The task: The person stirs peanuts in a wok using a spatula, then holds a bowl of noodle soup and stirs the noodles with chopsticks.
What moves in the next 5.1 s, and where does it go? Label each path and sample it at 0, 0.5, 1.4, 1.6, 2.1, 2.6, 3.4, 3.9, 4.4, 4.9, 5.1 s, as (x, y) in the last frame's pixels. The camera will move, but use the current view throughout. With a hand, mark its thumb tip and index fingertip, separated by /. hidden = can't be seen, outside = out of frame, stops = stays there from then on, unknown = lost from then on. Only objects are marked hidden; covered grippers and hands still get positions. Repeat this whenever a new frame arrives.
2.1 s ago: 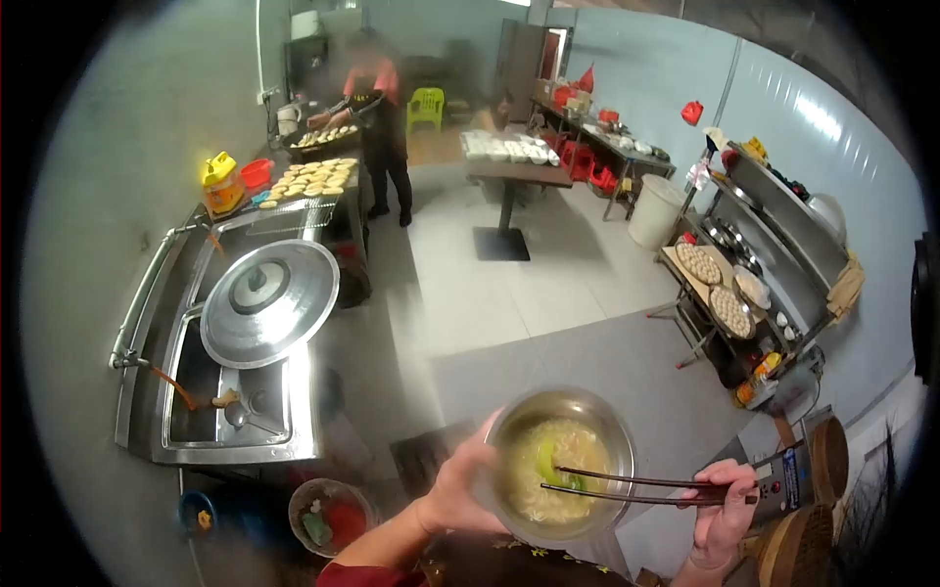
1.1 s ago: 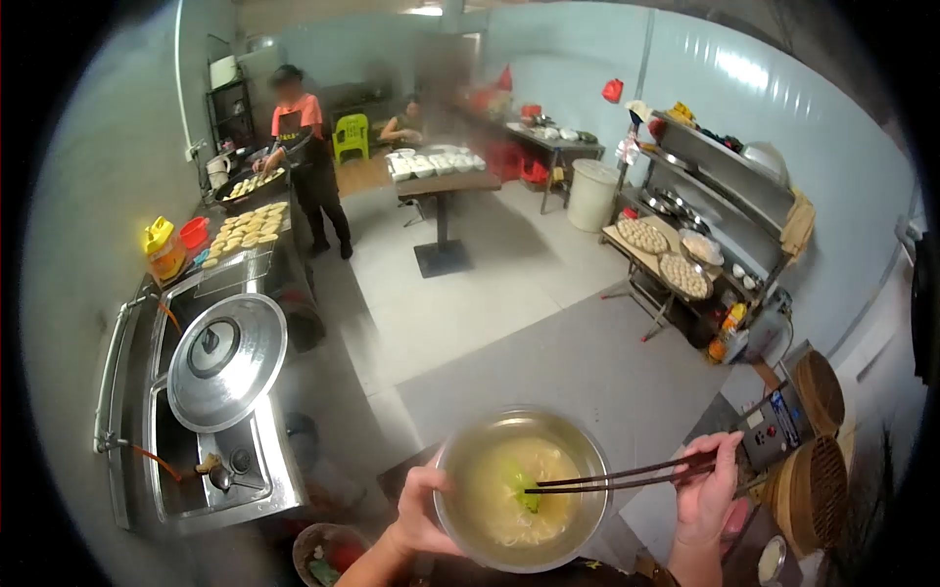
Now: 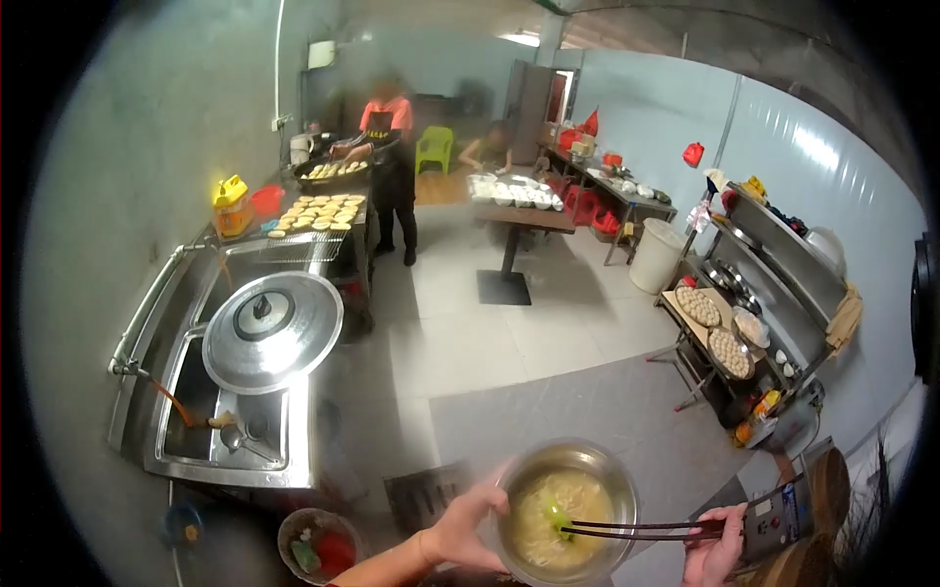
steel bowl of noodle soup: (566, 514) (564, 511) (587, 495) (585, 499) (558, 509) (565, 526) (603, 554) (576, 518) (553, 522) (587, 529) (595, 532)
pair of dark chopsticks: (646, 531) (649, 520) (664, 506) (656, 511) (645, 512) (641, 529) (658, 578) (649, 538) (630, 531) (654, 567) (667, 567)
green leafy vegetable piece: (560, 522) (561, 515) (583, 506) (576, 507) (557, 510) (565, 509) (583, 569) (570, 530) (550, 526) (575, 562) (587, 564)
left hand: (519, 563)/(507, 511) (517, 557)/(508, 503) (542, 544)/(532, 484) (539, 548)/(531, 487) (518, 563)/(502, 504) (516, 576)/(511, 514) outside/(542, 534) (512, 582)/(508, 513) (501, 573)/(485, 503) (531, 575)/(515, 504) (533, 579)/(522, 505)
right hand: (738, 508)/(725, 512) (749, 498)/(727, 509) (764, 481)/(737, 490) (751, 481)/(726, 491) (740, 488)/(718, 493) (751, 505)/(727, 514) (782, 531)/(751, 546) (753, 501)/(739, 509) (741, 482)/(723, 496) (771, 492)/(746, 504) (778, 494)/(753, 506)

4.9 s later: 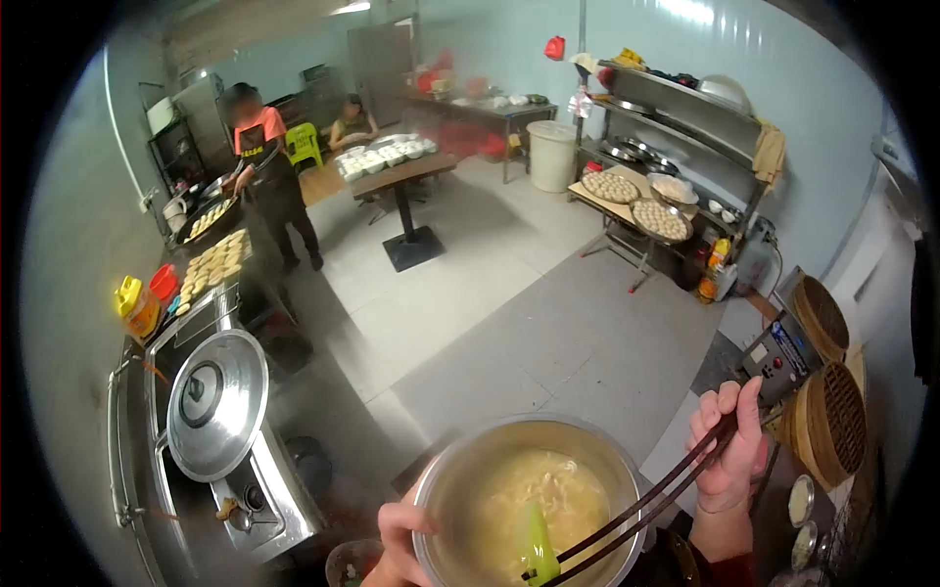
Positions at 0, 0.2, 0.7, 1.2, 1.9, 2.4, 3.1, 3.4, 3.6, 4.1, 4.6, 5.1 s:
steel bowl of noodle soup: (530, 511) (543, 510) (524, 509) (513, 517) (482, 489) (445, 483) (449, 477) (474, 502) (484, 495) (504, 496) stops
pair of dark chopsticks: (646, 508) (662, 505) (655, 508) (653, 520) hidden hidden hidden (596, 465) (601, 471) (610, 480) (613, 464) (618, 464)
green leafy vegetable piece: (538, 546) (548, 548) (552, 543) (534, 558) (523, 473) (510, 455) (499, 461) (496, 494) (502, 498) (511, 501) stops
left hand: (490, 578)/(431, 514) (494, 581)/(438, 513) outside/(428, 533) outside/(418, 539) (485, 581)/(429, 519) (463, 573)/(404, 521) (461, 566)/(401, 515) (461, 575)/(403, 519) (463, 574)/(410, 516) (470, 570)/(422, 507) (472, 576)/(416, 514) (475, 580)/(414, 518)
right hand: (758, 378)/(731, 405) (768, 379)/(741, 405) (761, 373)/(735, 400) (757, 381)/(727, 410) (738, 397)/(715, 417) (706, 381)/(682, 396) (702, 387)/(673, 405) (711, 395)/(687, 408) (719, 401)/(696, 413) (735, 405)/(708, 422) (732, 382)/(705, 406) (729, 380)/(703, 405)

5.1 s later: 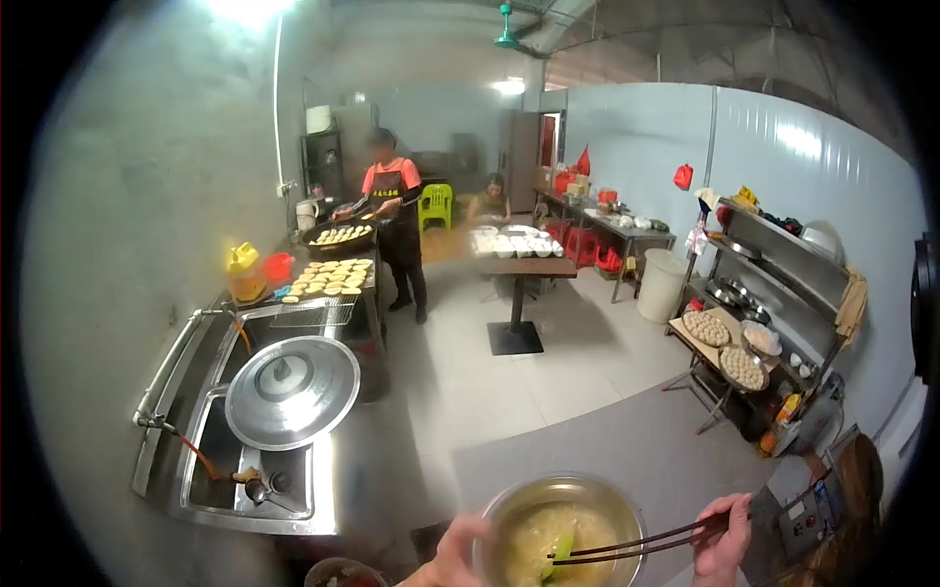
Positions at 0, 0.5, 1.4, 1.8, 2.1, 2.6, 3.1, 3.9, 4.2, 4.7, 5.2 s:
steel bowl of noodle soup: (560, 540) (550, 547) (541, 536) (531, 531) (533, 517) (531, 525) (537, 528) (582, 547) (586, 546) (573, 549) (573, 555)
pair of dark chopsticks: (649, 543) (640, 546) (631, 537) (625, 531) (630, 523) (629, 525) (630, 531) (665, 573) (677, 581) (662, 582) outside
green leafy vegetable piece: (560, 553) (550, 554) (540, 547) (532, 543) (545, 531) (542, 534) (543, 540) outside outside outside outside
left hand: outside/(490, 533) outside/(479, 534) outside/(470, 531) outside/(461, 526) (491, 586)/(466, 527) outside/(470, 534) outside/(470, 535) (529, 567)/(509, 514) (526, 556)/(512, 513) (496, 559)/(492, 518) (502, 585)/(494, 535)
right hand: (750, 492)/(726, 509) (742, 491)/(718, 509) (732, 478)/(707, 497) (724, 474)/(701, 494) (719, 473)/(698, 486) (718, 477)/(696, 493) (722, 484)/(702, 495) (773, 486)/(745, 504) (779, 494)/(753, 507) (777, 497)/(746, 511) (779, 505)/(747, 519)

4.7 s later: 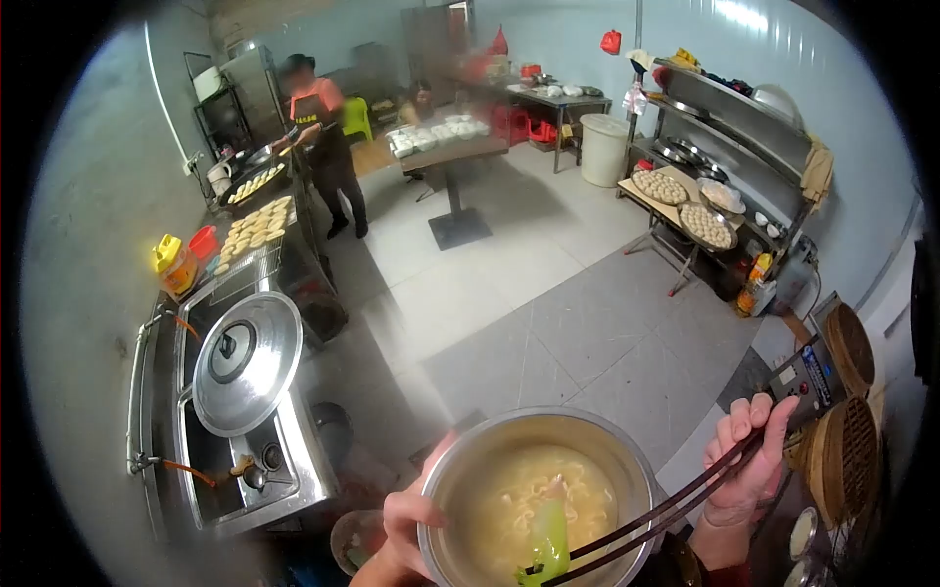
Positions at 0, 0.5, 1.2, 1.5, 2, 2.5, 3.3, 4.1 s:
steel bowl of noodle soup: (538, 502) (537, 512) (538, 515) (535, 512) (540, 508) (546, 504) (557, 499) (549, 494)
pair of dark chopsticks: (664, 514) (664, 524) (653, 524) (651, 518) (658, 511) (672, 518) (729, 517) (752, 484)
left hand: (437, 536)/(426, 475) (455, 567)/(430, 501) (460, 562)/(437, 507) (462, 558)/(439, 508) (470, 552)/(446, 507) (474, 545)/(451, 506) (478, 530)/(456, 503) (485, 526)/(460, 512)
right hand: (792, 399)/(758, 419) (795, 409)/(760, 429) (795, 414)/(759, 435) (795, 412)/(757, 433) (794, 403)/(763, 423) (791, 395)/(760, 417) (788, 403)/(760, 428) (835, 424)/(800, 438)

